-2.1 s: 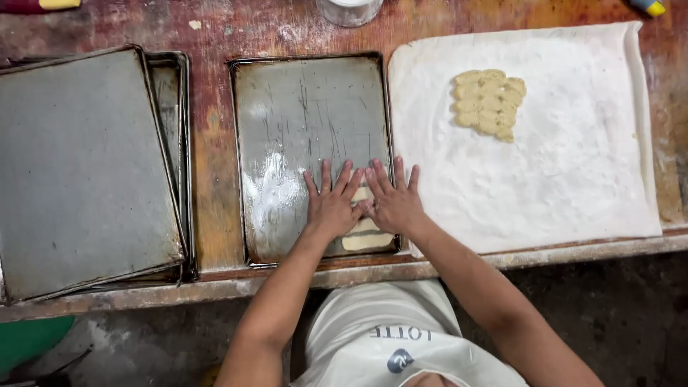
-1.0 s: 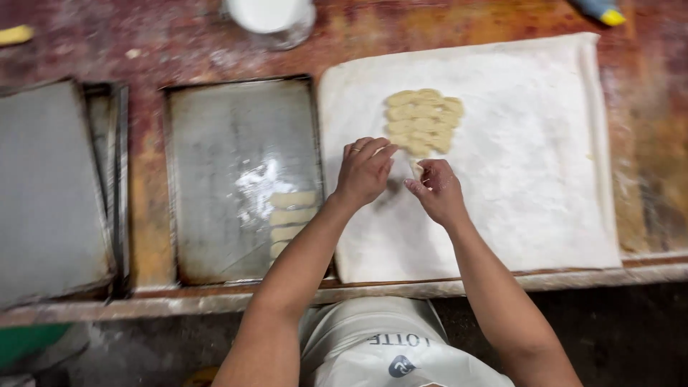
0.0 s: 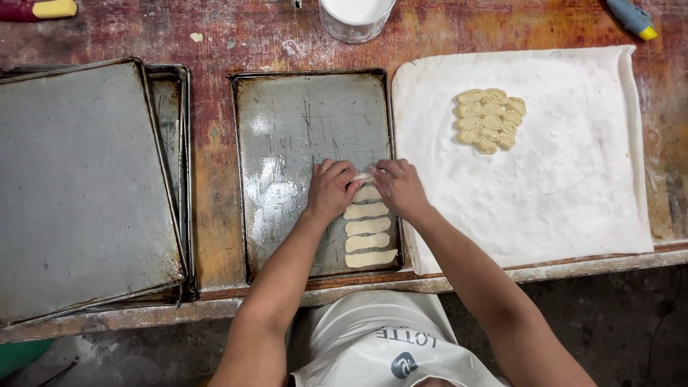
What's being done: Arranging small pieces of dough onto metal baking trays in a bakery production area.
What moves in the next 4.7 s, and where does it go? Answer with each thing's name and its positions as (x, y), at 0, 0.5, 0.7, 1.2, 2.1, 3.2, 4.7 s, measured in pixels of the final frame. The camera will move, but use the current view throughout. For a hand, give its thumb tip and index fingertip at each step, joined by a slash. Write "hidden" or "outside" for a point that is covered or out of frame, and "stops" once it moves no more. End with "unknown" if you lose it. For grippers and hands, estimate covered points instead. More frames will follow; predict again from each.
small dough piece: hidden hidden hidden (480, 163) (361, 161) stops
small dough piece: hidden hidden hidden hidden hidden (458, 140) (357, 145)
left hand: (361, 181)/(357, 174) (371, 204)/(359, 178) (397, 184)/(382, 155) (467, 143)/(470, 138) (356, 167)/(359, 153) (450, 143)/(457, 129) (337, 148)/(336, 137)
right hand: (375, 183)/(374, 177) (368, 209)/(368, 177) (445, 171)/(446, 152) (484, 172)/(487, 170) (365, 163)/(368, 160) (457, 149)/(459, 144) (374, 134)/(372, 127)

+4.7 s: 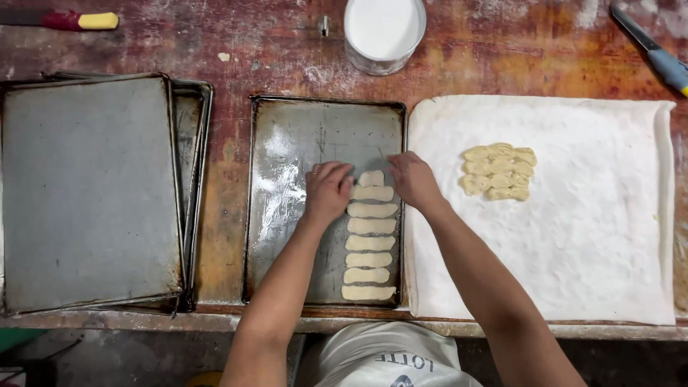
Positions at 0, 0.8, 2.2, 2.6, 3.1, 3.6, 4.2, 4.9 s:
small dough piece: hidden hidden hidden hidden hidden (455, 202) (373, 143) (372, 148)
left hand: (350, 179)/(351, 167) (375, 204)/(368, 171) (364, 166)/(368, 150) (371, 167)/(371, 145) (410, 176)/(406, 160) (451, 207)/(451, 201) (365, 146)/(366, 138) (379, 164)/(369, 138)
right hand: (390, 168)/(388, 160) (370, 206)/(374, 174) (378, 162)/(378, 152) (378, 175)/(374, 150) (432, 179)/(440, 152) (496, 180)/(493, 174) (377, 148)/(377, 140) (371, 169)/(378, 140)

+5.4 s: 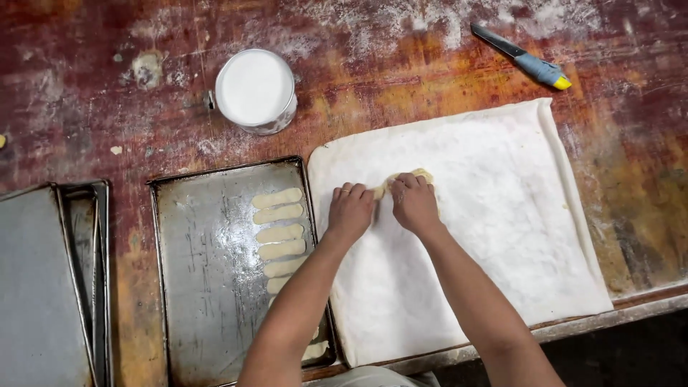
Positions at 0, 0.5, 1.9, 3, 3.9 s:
small dough piece: (378, 191) (292, 228) (273, 182) stops
small dough piece: hidden hidden (408, 219) (254, 349) (238, 371)
left hand: (373, 202)/(369, 199) (296, 230)/(295, 217) (390, 236)/(392, 228) (239, 361)/(245, 350) outside/(227, 371)
right hand: (394, 194)/(393, 188) (298, 232)/(297, 223) (422, 219)/(421, 210) (252, 355)/(255, 349) outside/(241, 363)

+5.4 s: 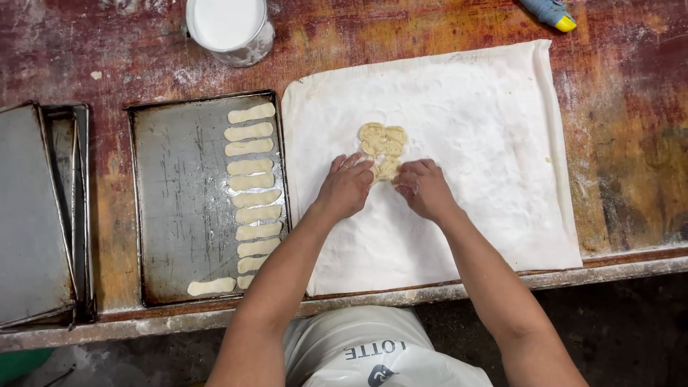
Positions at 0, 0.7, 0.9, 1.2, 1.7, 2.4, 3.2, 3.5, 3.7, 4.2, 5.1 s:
small dough piece: (383, 172) (307, 204) (262, 221) (221, 260) (224, 259) (204, 271) stops
small dough piece: hidden hidden (384, 191) (384, 191) (384, 191) (384, 191) (387, 182) (318, 226) (259, 236) (273, 224) (218, 248)
small dough piece: hidden hidden (382, 179) (382, 179) (382, 179) (382, 179) (383, 172) (331, 246) (269, 254) (312, 246) (366, 236)
left hand: (369, 186)/(368, 183) (300, 201)/(308, 199) (253, 232)/(253, 215) (207, 265)/(211, 255) (208, 268)/(208, 264) (195, 302)/(194, 269) (386, 206)/(385, 204) (316, 224)/(318, 220) (260, 232)/(261, 225) (270, 224)/(267, 215) (208, 248)/(211, 234)
right hand: (399, 189)/(397, 185) (373, 186)/(371, 179) (305, 204)/(305, 195) (226, 259)/(229, 247) (223, 268)/(227, 265) (186, 303)/(205, 265) (407, 182)/(394, 179) (398, 184)/(385, 186) (302, 219)/(301, 199) (306, 247)/(309, 242) (239, 246)/(241, 233)

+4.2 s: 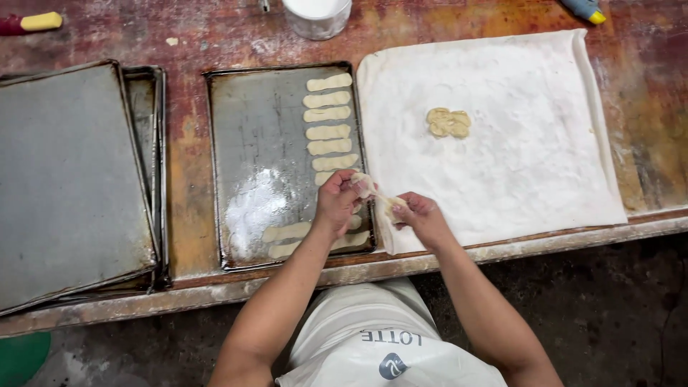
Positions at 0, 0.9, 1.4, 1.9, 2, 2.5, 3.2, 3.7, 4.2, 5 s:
small dough piece: (363, 184) (293, 216) (292, 217) (288, 215) (286, 216) stops
small dough piece: (397, 207) (444, 199) (444, 199) (444, 199) (444, 199) (444, 199) (441, 195) (302, 197) (285, 200) (276, 202)
left hand: (364, 183)/(358, 176) (287, 215)/(289, 201) (287, 227)/(286, 212) (281, 222)/(280, 205) (283, 231)/(279, 202) (287, 242)/(277, 215) (438, 201)/(436, 195) (298, 203)/(296, 190) (280, 210)/(278, 194) (283, 224)/(275, 195)
right hand: (393, 208)/(392, 204) (324, 210)/(321, 199) (297, 221)/(298, 212) (292, 222)/(295, 208) (284, 242)/(289, 209) (277, 247)/(287, 215) (473, 191)/(473, 182) (305, 197)/(303, 187) (291, 205)/(293, 191) (280, 225)/(280, 197)

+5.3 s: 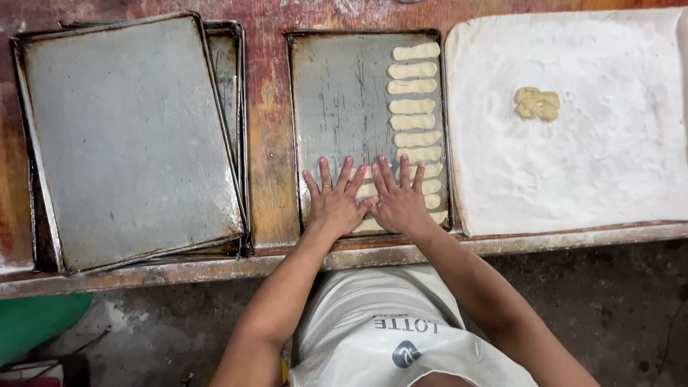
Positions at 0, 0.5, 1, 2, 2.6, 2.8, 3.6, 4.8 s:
small dough piece: hidden hidden (532, 109) (370, 158) (367, 157) (372, 157) stops
small dough piece: hidden hidden hidden (527, 98) (527, 98) (527, 98) (527, 98) (371, 143)
left hand: (375, 197)/(362, 170) (371, 193)/(356, 168) (531, 122)/(531, 113) (367, 163)/(369, 152) (358, 163)/(362, 154) (384, 179)/(371, 149) (516, 128)/(518, 111) (361, 150)/(366, 133)
right hand: (372, 200)/(374, 167) (370, 200)/(374, 165) (537, 122)/(537, 111) (385, 160)/(382, 150) (376, 160)/(381, 160) (373, 181)/(371, 150) (530, 126)/(539, 108) (381, 150)/(381, 136)

